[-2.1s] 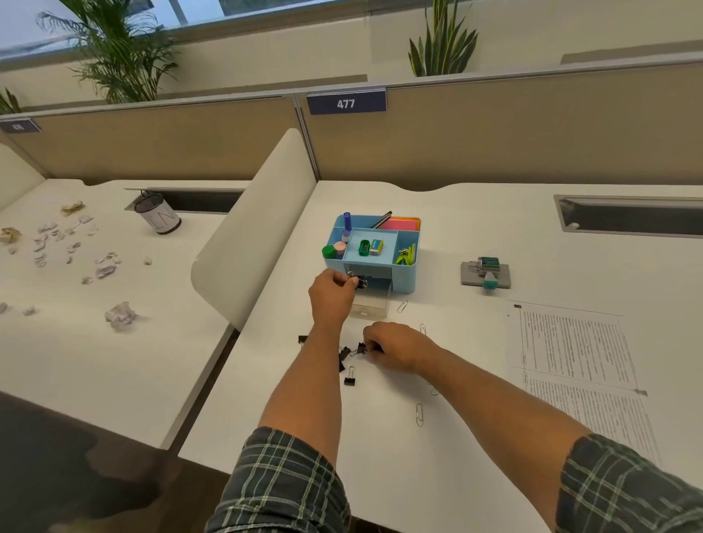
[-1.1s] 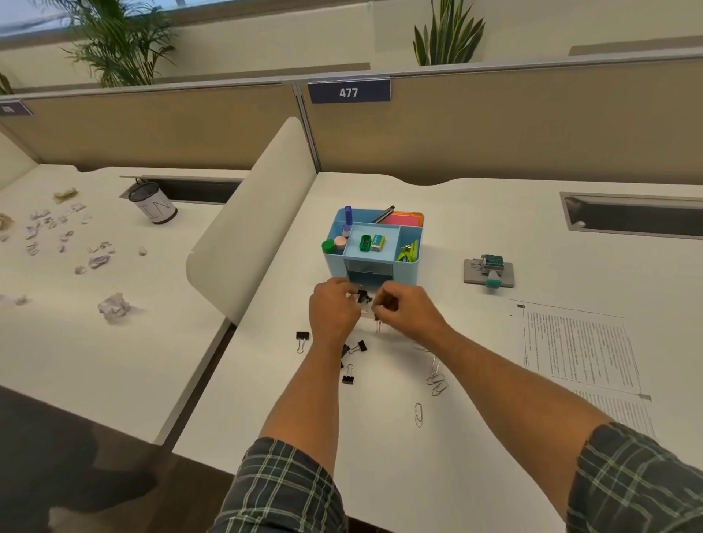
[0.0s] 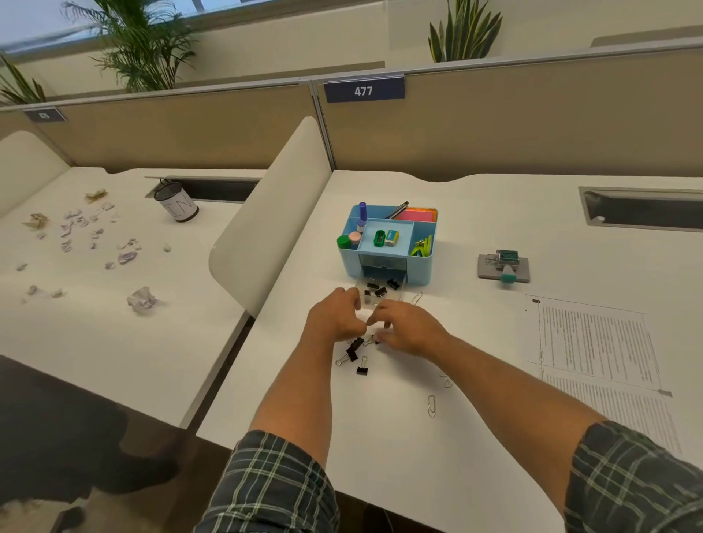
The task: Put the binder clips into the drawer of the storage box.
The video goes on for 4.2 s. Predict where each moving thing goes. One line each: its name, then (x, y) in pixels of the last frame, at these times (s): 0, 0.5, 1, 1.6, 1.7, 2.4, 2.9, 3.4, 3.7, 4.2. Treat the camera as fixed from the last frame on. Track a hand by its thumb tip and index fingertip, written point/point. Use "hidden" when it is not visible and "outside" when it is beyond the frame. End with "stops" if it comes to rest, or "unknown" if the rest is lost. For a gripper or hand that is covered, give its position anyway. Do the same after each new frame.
black binder clip: (376, 340) (376, 341) (379, 345) (384, 347) (385, 347) (384, 316) hidden hidden hidden hidden
black binder clip: (357, 343) (363, 342) (368, 341) (370, 340) (370, 338) (367, 331) (368, 291) (382, 291) (382, 291) hidden
left hand: (358, 326)/(358, 307) (364, 351)/(362, 331) (367, 344)/(364, 329) (372, 342)/(363, 335) (373, 341)/(365, 335) (363, 331)/(365, 329) (365, 294)/(366, 290) (372, 282)/(372, 274) (373, 284)/(378, 280) (334, 332)/(320, 318)
right hand: (374, 336)/(367, 321) (378, 344)/(366, 337) (381, 351)/(370, 336) (390, 355)/(384, 349) (389, 357)/(384, 349) (381, 325)/(380, 317) (394, 297)/(399, 280) (391, 310)/(391, 297) (388, 320)/(385, 305) (355, 368)/(335, 355)

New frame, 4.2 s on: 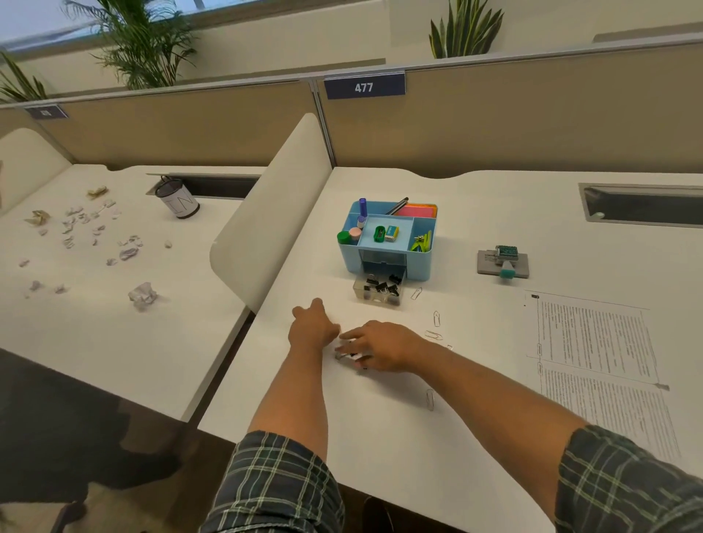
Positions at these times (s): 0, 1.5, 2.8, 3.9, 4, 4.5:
black binder clip: (341, 354) (383, 299) hidden hidden hidden hidden
black binder clip: (361, 364) (361, 364) (378, 350) (398, 299) (397, 303) hidden
left hand: (334, 326)/(320, 313) (367, 269)/(363, 264) (366, 292)/(372, 288) (368, 296)/(371, 291) (370, 293)/(371, 287) (370, 287)/(373, 243)
right hand: (355, 363)/(335, 349) (385, 305)/(383, 296) (381, 362)/(371, 352) (385, 300)/(381, 294) (384, 303)/(379, 297) (379, 312)/(377, 293)

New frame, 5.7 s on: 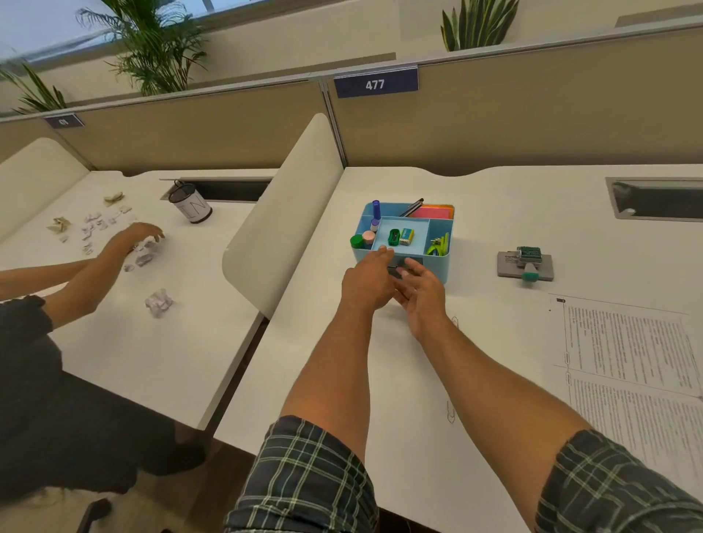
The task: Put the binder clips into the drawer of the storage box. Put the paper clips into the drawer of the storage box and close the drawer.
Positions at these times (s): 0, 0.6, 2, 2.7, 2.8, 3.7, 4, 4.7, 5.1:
clear plastic drawer: hidden hidden (409, 276) (406, 279) (406, 279) (404, 291) stops
silver paper clip: (450, 411) (450, 411) (450, 411) (450, 411) (450, 411) (447, 392) (447, 386) (420, 317) (391, 274)
silver paper clip: hidden hidden hidden hidden hidden (467, 383) (467, 383) (438, 315) (413, 281)
left hand: (388, 282)/(390, 247) (391, 283)/(390, 247) (382, 287)/(389, 253) (383, 289)/(389, 250) (385, 290)/(389, 251) (463, 421)/(436, 379) (448, 400)/(442, 386) (417, 317)/(422, 318) (387, 275)/(386, 271)
right hand: (400, 275)/(406, 261) (399, 270)/(410, 268) (407, 282)/(409, 297) (404, 286)/(409, 300) (404, 286)/(410, 299) (461, 382)/(465, 353) (471, 395)/(471, 379) (440, 317)/(441, 315) (418, 282)/(416, 275)

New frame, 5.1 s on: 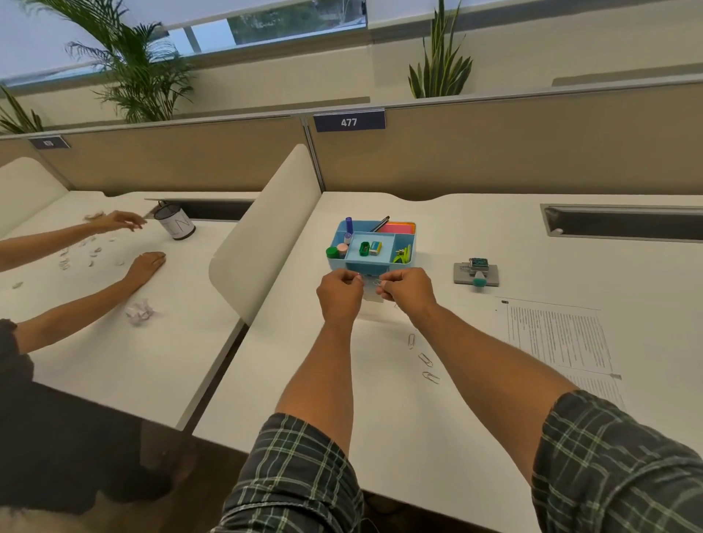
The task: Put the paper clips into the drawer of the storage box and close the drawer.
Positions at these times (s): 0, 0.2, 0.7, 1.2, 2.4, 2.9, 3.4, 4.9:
silver paper clip: (361, 279) (364, 281) (373, 291) (373, 291) (373, 291) hidden hidden hidden
silver paper clip: (411, 341) (411, 341) hidden hidden (418, 347) (388, 280) (376, 270) hidden
silver paper clip: (431, 377) (431, 377) (431, 377) hidden (412, 351) (364, 270) (371, 271) hidden
left hand: (358, 279)/(357, 276) (359, 279)/(357, 274) (408, 327)/(400, 320) (409, 338)/(409, 335) (402, 344)/(410, 341) (359, 267)/(361, 265) (370, 277)/(369, 274) (417, 324)/(414, 310)
right hand: (384, 285)/(383, 280) (374, 281)/(376, 274) (406, 351)/(419, 338) (426, 358)/(423, 346) (424, 353)/(424, 353) (387, 279)/(393, 279) (378, 272)/(378, 265) (426, 329)/(422, 325)

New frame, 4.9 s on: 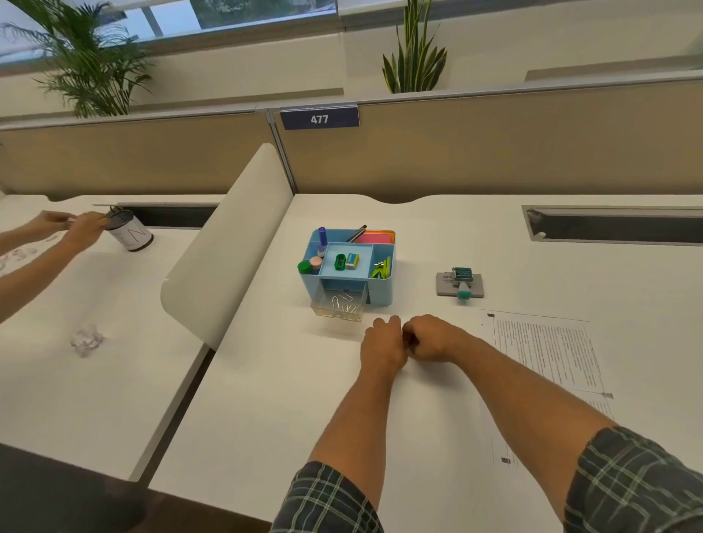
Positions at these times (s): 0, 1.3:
left hand: (399, 344)/(396, 328) (343, 298)/(340, 269)
right hand: (409, 349)/(405, 344) (355, 331)/(337, 307)

